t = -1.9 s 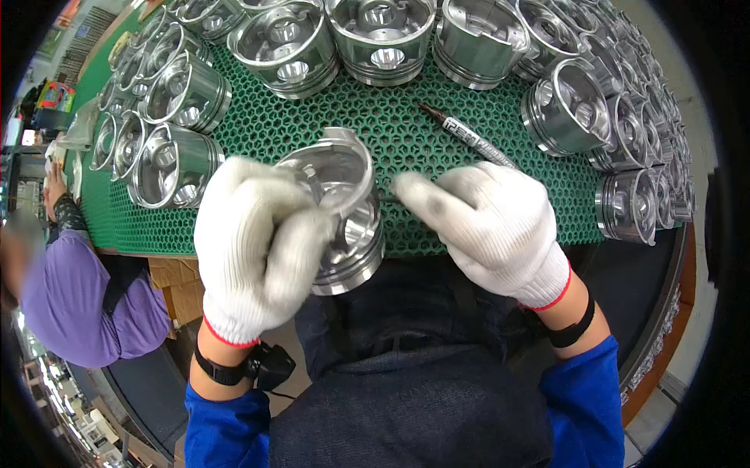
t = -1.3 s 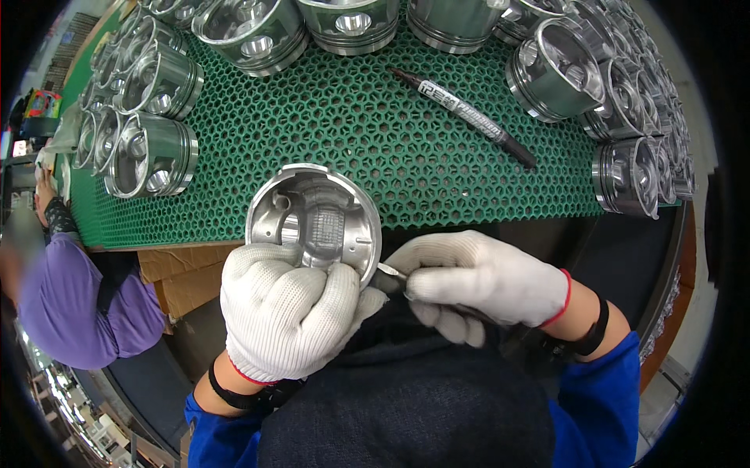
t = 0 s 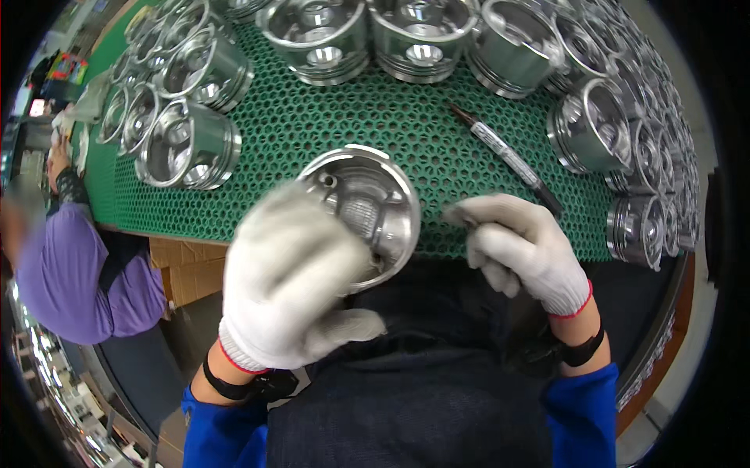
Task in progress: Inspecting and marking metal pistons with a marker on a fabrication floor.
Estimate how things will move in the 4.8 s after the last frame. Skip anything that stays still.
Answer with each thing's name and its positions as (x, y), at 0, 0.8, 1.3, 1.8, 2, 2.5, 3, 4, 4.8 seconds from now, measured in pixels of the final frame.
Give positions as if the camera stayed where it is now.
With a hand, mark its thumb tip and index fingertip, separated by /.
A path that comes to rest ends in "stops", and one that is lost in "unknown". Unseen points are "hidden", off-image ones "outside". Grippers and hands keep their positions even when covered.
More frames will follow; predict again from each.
silver metal piston: (357, 216) (190, 261) (101, 174) stops
silver metal piston: (190, 144) (190, 144) (190, 144) (190, 144) (190, 144) (230, 233) (314, 261) (357, 271) (322, 262)
small metal deburring tool: (464, 219) (519, 206) (525, 199) (535, 224) (546, 226) (537, 212) (527, 195) (518, 201) hidden
left hand: (386, 305)/(342, 238) (210, 318)/(176, 307) (140, 166)/(104, 146) (206, 241)/(172, 223) (232, 222)/(198, 193) (206, 252)/(198, 232) (248, 281)/(270, 212) (264, 253)/(331, 223) (215, 236)/(317, 213)
right hand: (481, 236)/(453, 221) (524, 216)/(505, 200) (528, 211)/(510, 191) (531, 216)/(522, 211) (550, 227)/(531, 221) (538, 218)/(512, 201) (530, 218)/(496, 185) (520, 221)/(490, 190) (530, 210)/(504, 173)

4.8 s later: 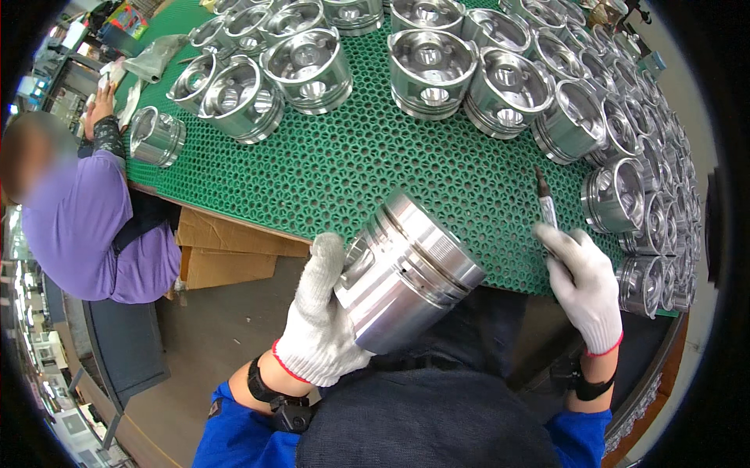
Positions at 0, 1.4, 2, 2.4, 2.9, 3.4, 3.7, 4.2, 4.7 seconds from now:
silver metal piston: (431, 73) (431, 73) (431, 73) (416, 69) (382, 235) (400, 275) (411, 284) (410, 257) hidden
black marker with white label: (547, 214) (532, 241) (545, 249) (548, 248) (558, 223) (559, 230) (593, 321) (581, 258) (535, 243)
right hand: (556, 260)/(542, 227) (528, 267)/(519, 255) (530, 285)/(523, 266) (531, 283)/(524, 267) (558, 269)/(539, 240) (553, 268)/(538, 243) (570, 356)/(581, 330) (556, 290)/(564, 255) (528, 278)/(521, 270)

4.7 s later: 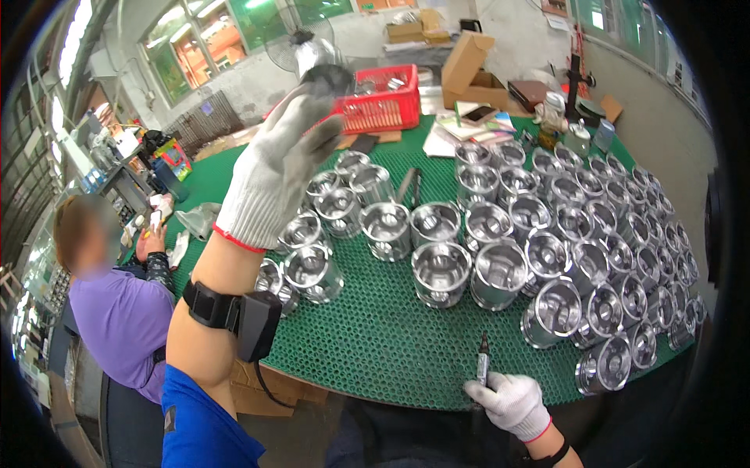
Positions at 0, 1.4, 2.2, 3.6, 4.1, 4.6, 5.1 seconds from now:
silver metal piston: (441, 274) (392, 323) (380, 352) (362, 407) hidden hidden hidden
black marker with white label: (482, 369) (488, 374) (501, 364) (478, 374) (478, 367) (493, 376) (493, 375)
small metal deburring tool: hidden (473, 412) (489, 406) hidden hidden (485, 412) (479, 412)
left hand: (311, 121)/(336, 111) (392, 360)/(389, 343) (385, 391)/(381, 373) (371, 396)/(363, 385) (436, 430)/(471, 395) (354, 428)/(375, 399) (329, 306)/(318, 277)
right hand: (482, 394)/(472, 390) (481, 399)/(471, 388) (499, 394)/(479, 381) (478, 398)/(466, 392) (480, 396)/(465, 388) (492, 403)/(479, 390) (488, 403)/(476, 391)

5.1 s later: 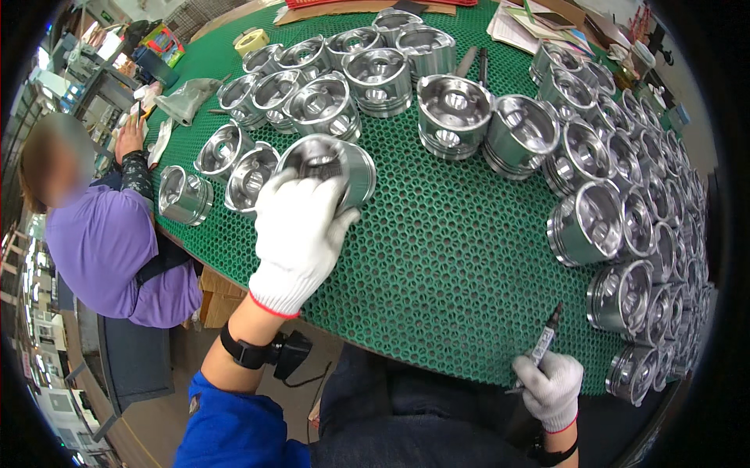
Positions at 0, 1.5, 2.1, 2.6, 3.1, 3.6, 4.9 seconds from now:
silver metal piston: (329, 173) (407, 341) hidden hidden hidden hidden hidden
silver metal piston: (586, 225) (586, 225) (586, 225) (586, 225) (542, 236) (426, 345) (434, 334)
black marker with white label: (540, 347) (556, 410) (540, 346) (528, 349) (533, 352) (554, 338) (558, 337)
small metal deburring tool: (516, 388) hidden hidden (504, 394) (507, 393) (528, 381) (532, 382)
left hand: (350, 222)/(338, 178) (402, 390)/(409, 363) unknown
right hand: (525, 377)/(519, 364) (528, 430)/(543, 397) (526, 370)/(521, 359) (523, 376)/(516, 361) (524, 379)/(517, 362) (540, 363)/(534, 350) (545, 368)/(535, 348)

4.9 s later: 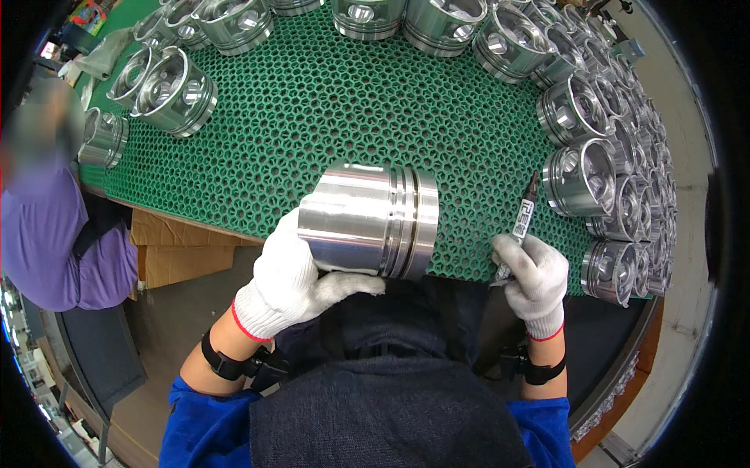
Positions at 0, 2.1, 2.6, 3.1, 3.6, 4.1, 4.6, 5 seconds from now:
silver metal piston: (369, 221) (318, 117) (325, 115) (333, 148) (372, 187) (360, 226) (359, 192) (380, 187)
black marker with white label: (520, 225) (510, 179) stops
small metal deburring tool: (500, 282) hidden (518, 323) (557, 243) (421, 196) (424, 260) (459, 243) (484, 230)
left hand: (383, 293)/(376, 236) (330, 198)/(332, 144) (283, 249)/(266, 191) (318, 199)/(299, 177) (363, 186)/(358, 169) (376, 304)/(360, 273) (363, 275)/(344, 230) (394, 274)/(399, 242)
right hand: (511, 267)/(496, 239) (524, 346)/(519, 344) (523, 331)/(513, 308) (564, 258)/(538, 222) (461, 220)/(438, 181) (452, 272)/(422, 259) (537, 249)/(507, 209) (456, 244)/(441, 210)

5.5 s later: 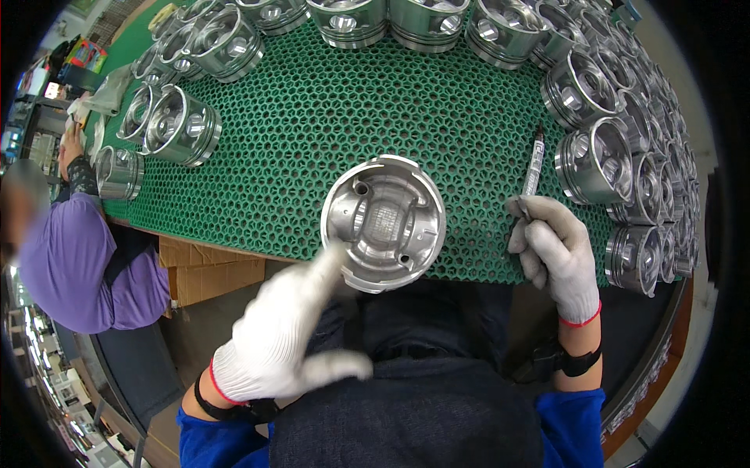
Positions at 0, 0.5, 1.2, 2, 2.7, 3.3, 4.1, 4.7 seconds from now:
silver metal piston: (383, 222) (373, 231) (400, 223) (99, 192) (88, 177) (88, 177) (88, 177) hidden
silver metal piston: (182, 126) (182, 126) (182, 126) (182, 126) (195, 134) (385, 186) (302, 234) (291, 271)
silver metal piston: (138, 115) (138, 115) (138, 115) (138, 115) (149, 111) (359, 94) stops
small metal deburring tool: (524, 212) (515, 196) hidden hidden hidden (515, 217) hidden hidden
left hand: (363, 382)/(329, 240) (372, 304)/(360, 230) (374, 290)/(376, 269) (111, 199)/(103, 202) (185, 134)/(177, 116) (236, 168)/(248, 99) (315, 293)/(295, 262) (310, 322)/(274, 266)
right hand: (531, 223)/(511, 204) (511, 219)/(517, 187) (532, 224)/(527, 191) (545, 215)/(537, 184) (525, 223)/(521, 196) (518, 228)/(515, 196) (530, 222)/(524, 191) (509, 223)/(499, 186)

